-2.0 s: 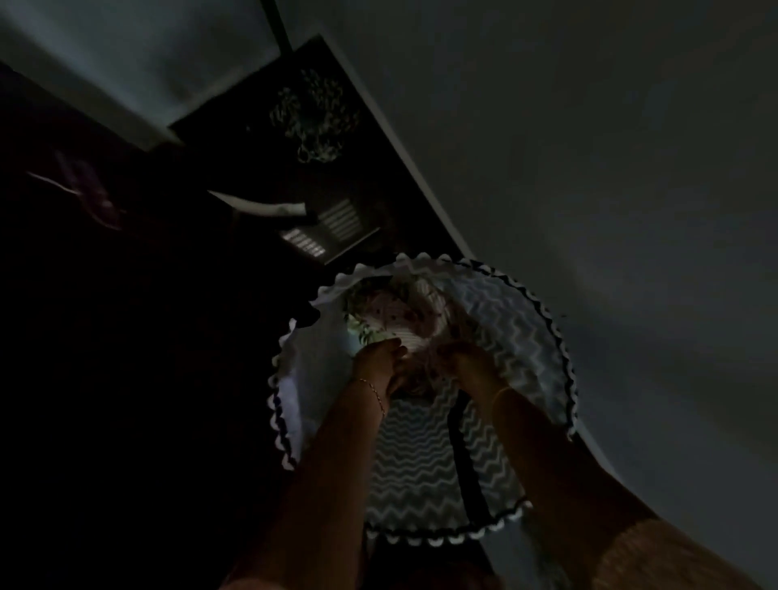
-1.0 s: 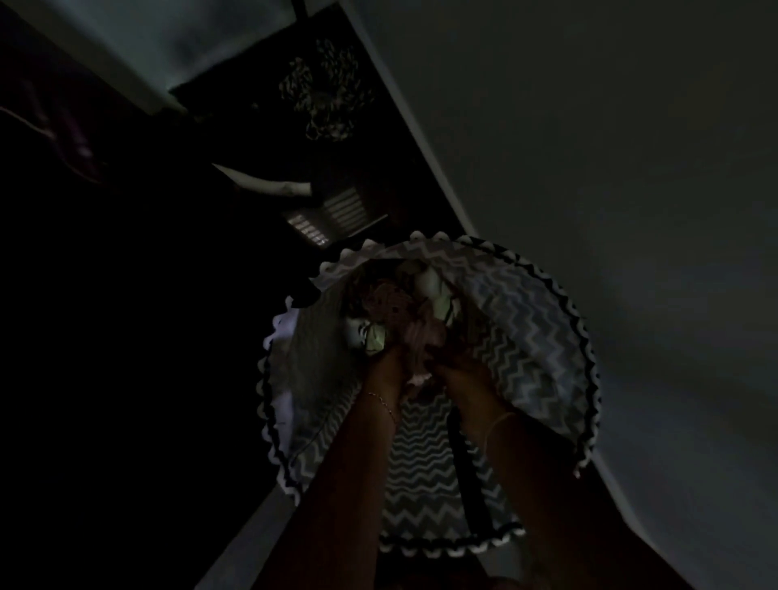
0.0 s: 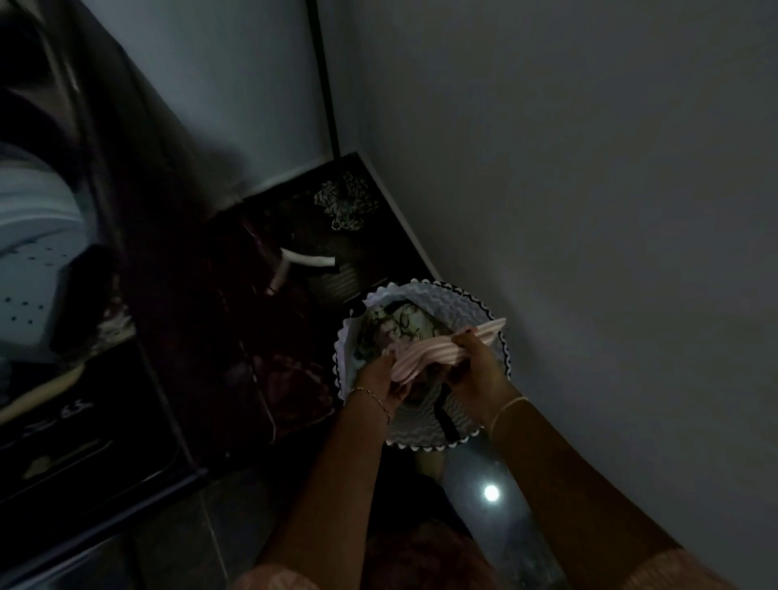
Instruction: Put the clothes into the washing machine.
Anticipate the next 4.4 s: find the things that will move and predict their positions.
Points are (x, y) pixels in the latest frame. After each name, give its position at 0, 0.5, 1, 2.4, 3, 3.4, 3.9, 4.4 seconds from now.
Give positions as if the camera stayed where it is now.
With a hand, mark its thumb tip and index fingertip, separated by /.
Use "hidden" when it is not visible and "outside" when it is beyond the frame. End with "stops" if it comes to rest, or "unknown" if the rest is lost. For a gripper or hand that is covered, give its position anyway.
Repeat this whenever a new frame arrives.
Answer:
pink striped garment: (428, 353) (423, 373) (422, 376) (450, 254) (397, 247) (426, 165) (457, 176) (442, 153)
left hand: (395, 355)/(405, 356) (407, 390)/(422, 364) (391, 393)/(408, 364) (415, 245)/(414, 227) (355, 140)/(361, 157) outside/(471, 20) (335, 172)/(373, 233) (348, 247)/(417, 271)
right hand: (450, 339)/(442, 342) (432, 337)/(406, 359) (447, 336)/(425, 351) outside (430, 268)/(526, 100) (380, 245)/(459, 61) (474, 88)/(499, 62) outside/(485, 36)

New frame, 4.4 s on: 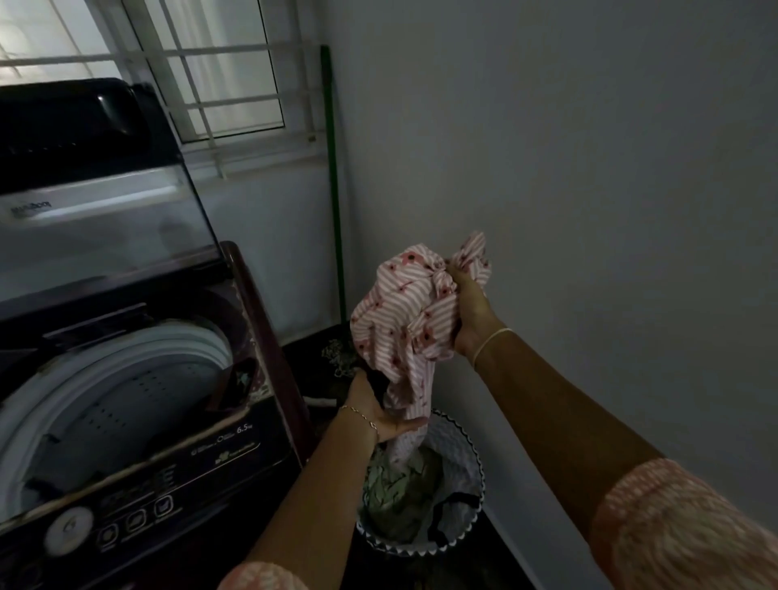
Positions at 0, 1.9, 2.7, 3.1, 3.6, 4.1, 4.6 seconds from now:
pink striped garment: (411, 316) (402, 274) (397, 319) (383, 312) (371, 312) (252, 342) (54, 385)
left hand: (371, 358)/(404, 374) (364, 255)/(383, 260) (408, 318)/(385, 293) (389, 301)/(362, 292) (344, 295)/(369, 295) (224, 328)/(270, 318) (31, 383)/(87, 370)
right hand: (438, 266)/(423, 282) (427, 326)/(422, 330) (406, 259)/(402, 271) (434, 246)/(392, 275) (430, 299)/(384, 304) (331, 300)/(277, 305) (133, 323)/(87, 341)

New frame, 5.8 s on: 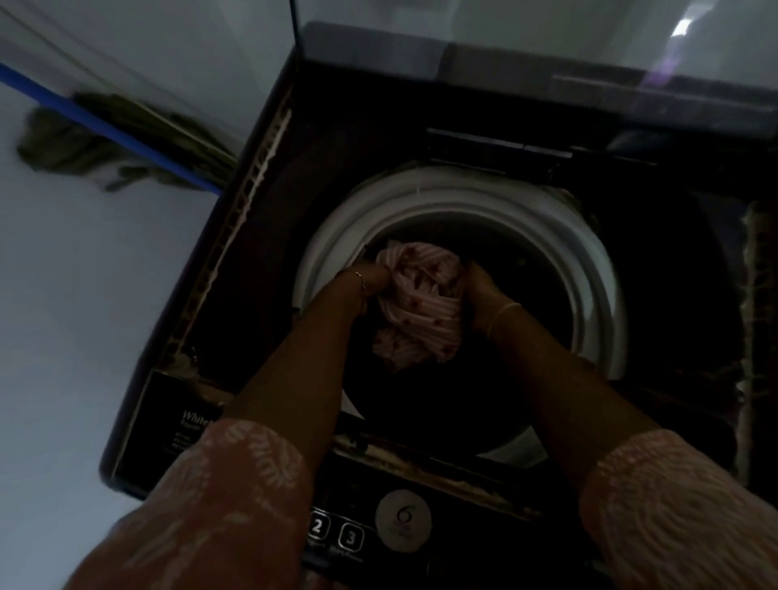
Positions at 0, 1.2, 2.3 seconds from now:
pink striped garment: (419, 300) (416, 346) (416, 346)
left hand: (400, 281)/(389, 274) (561, 275)/(573, 275) outside
right hand: (455, 255)/(427, 259) (654, 298)/(615, 304) outside

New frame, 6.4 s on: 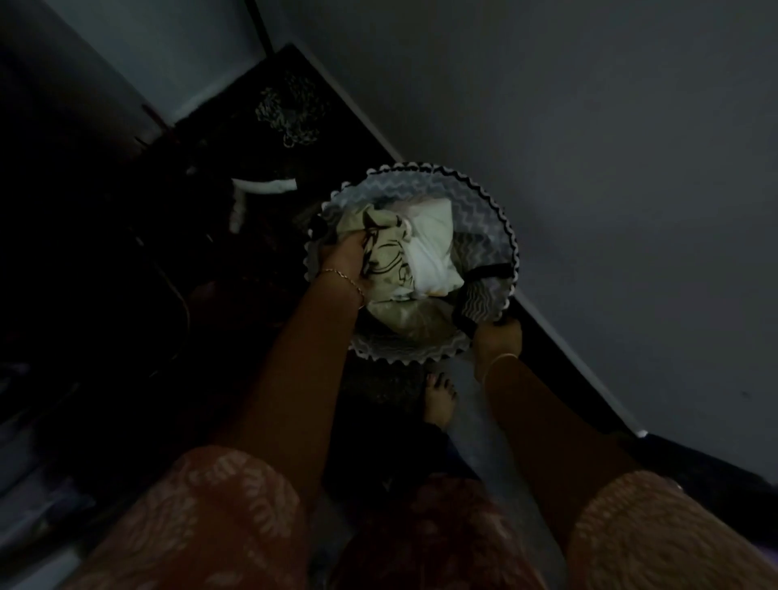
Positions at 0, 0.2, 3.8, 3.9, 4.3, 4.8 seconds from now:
left hand: (377, 223)/(370, 237) (373, 204)/(377, 214) unknown
right hand: (483, 324)/(489, 325) (470, 310)/(469, 314) unknown

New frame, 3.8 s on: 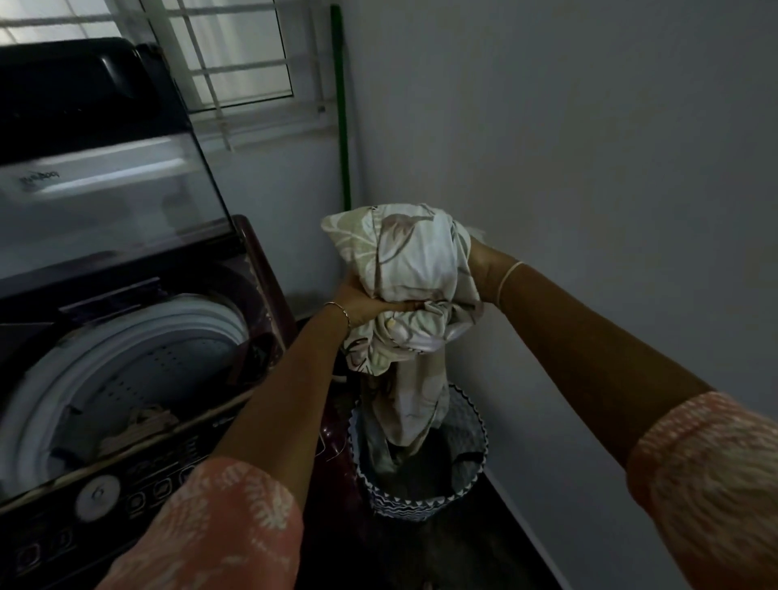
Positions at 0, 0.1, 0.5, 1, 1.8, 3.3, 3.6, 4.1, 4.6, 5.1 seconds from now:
green and white patterned sheet: hidden (402, 291) (407, 267) (391, 245) (420, 297) (434, 239) (430, 245) (424, 255) (417, 264) (416, 261)

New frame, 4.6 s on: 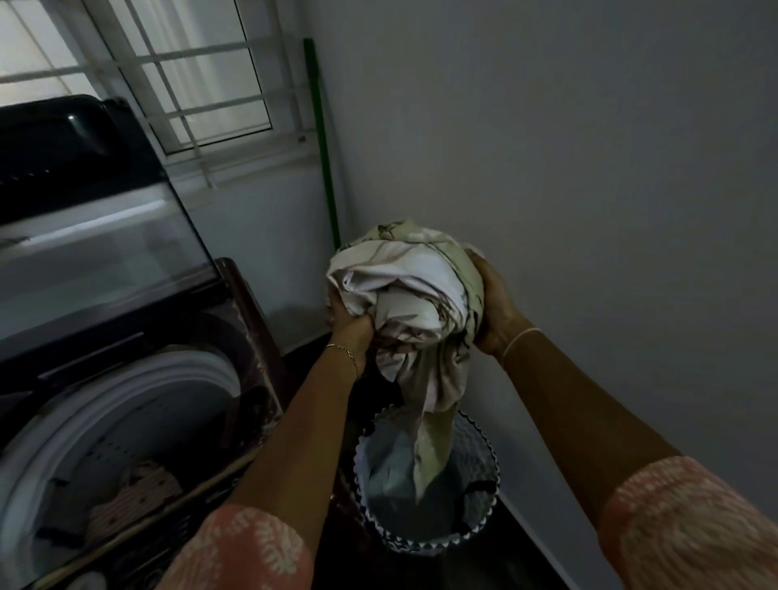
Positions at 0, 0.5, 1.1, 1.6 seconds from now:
green and white patterned sheet: (411, 302) (409, 301) (391, 307) (377, 321)
left hand: (373, 286)/(345, 291) (442, 362)/(397, 327) (424, 339)/(385, 330) (391, 329)/(395, 340)
right hand: (469, 252)/(434, 265) (472, 246)/(424, 267) (431, 251)/(408, 294) (406, 282)/(389, 288)

